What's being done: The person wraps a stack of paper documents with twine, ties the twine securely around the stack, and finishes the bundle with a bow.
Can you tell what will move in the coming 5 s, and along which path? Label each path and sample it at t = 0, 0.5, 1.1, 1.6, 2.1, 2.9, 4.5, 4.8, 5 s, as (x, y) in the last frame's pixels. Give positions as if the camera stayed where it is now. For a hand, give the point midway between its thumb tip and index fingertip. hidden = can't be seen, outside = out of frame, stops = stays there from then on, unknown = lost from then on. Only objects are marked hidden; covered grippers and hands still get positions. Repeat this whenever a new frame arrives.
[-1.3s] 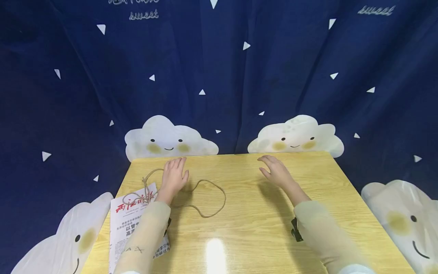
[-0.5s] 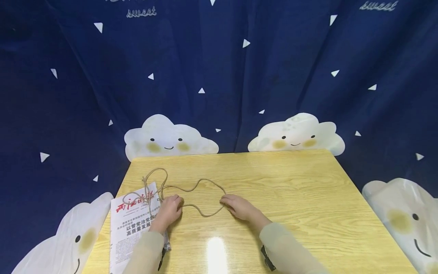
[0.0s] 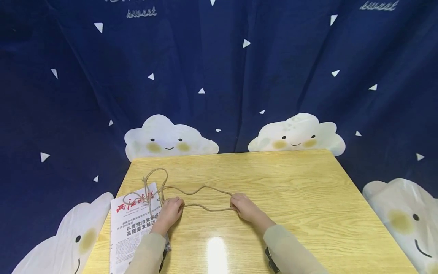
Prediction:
brown twine: (193, 193) (198, 194) (206, 192) (222, 194) (230, 196) (226, 196) (242, 209) stops
left hand: (185, 207) (185, 207) (185, 208) (187, 205) (187, 193) (206, 204) (177, 197) (185, 188) (212, 194)
right hand: (233, 207) (241, 202) (264, 194) (295, 196) (309, 203) (256, 191) (321, 204) (314, 194) (287, 190)

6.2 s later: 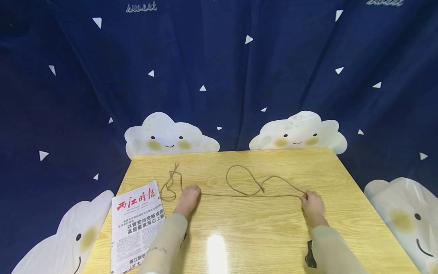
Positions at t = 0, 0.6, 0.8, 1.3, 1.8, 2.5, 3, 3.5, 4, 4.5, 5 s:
left hand: (199, 194) (203, 195) (203, 195) (203, 194) (203, 194) (191, 191) (189, 192) (190, 190) (185, 187) (137, 214) (114, 244)
right hand: (304, 198) (294, 189) (276, 193) (310, 195) (306, 192) (290, 195) (287, 190) (286, 189) (274, 189) (222, 209) (183, 225)

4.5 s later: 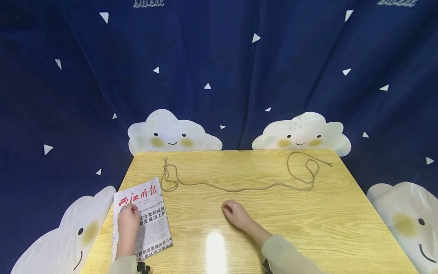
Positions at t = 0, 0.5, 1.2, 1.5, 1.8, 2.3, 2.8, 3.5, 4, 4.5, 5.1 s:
stack of folded newspapers: (141, 221) (141, 221) (143, 223) (145, 220) (151, 212) (187, 193) (220, 187) (246, 188) (249, 190) stops
left hand: (139, 211) (115, 240) (122, 248) unknown
right hand: (224, 209) (184, 223) (174, 232) (175, 232) (184, 224) (215, 211) (246, 209) (272, 211) (276, 211) (277, 209) (268, 194)

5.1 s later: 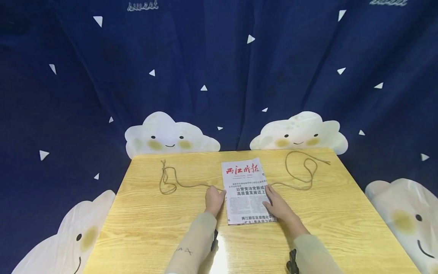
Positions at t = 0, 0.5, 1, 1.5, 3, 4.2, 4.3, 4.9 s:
brown twine: (243, 190) (241, 189) (237, 191) (237, 190) (240, 187) (237, 178) stops
stack of folded newspapers: (248, 190) (241, 191) (235, 194) stops
left hand: (224, 192) (216, 192) (198, 189) (199, 191) (239, 191) (218, 193) stops
right hand: (267, 194) (259, 196) (253, 199) (253, 198) unknown

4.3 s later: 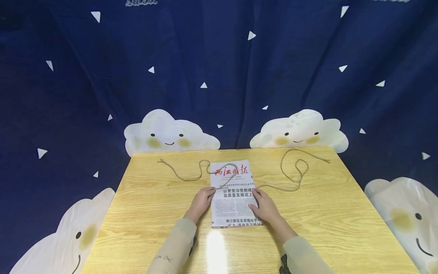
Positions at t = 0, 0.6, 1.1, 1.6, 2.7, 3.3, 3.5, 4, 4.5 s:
brown twine: (237, 177) (236, 176) (239, 184) (244, 186) (259, 174) (266, 175) (266, 181) stops
right hand: (253, 196) (241, 183) (241, 185) (247, 187) (306, 161) (318, 154) (305, 156) (282, 168) (253, 171)

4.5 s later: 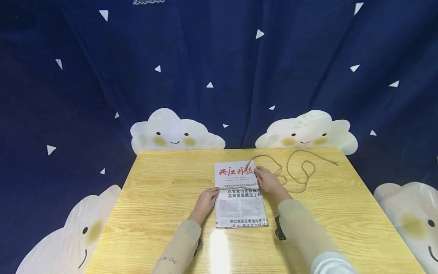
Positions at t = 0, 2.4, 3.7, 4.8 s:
right hand: (258, 171) (299, 198) unknown

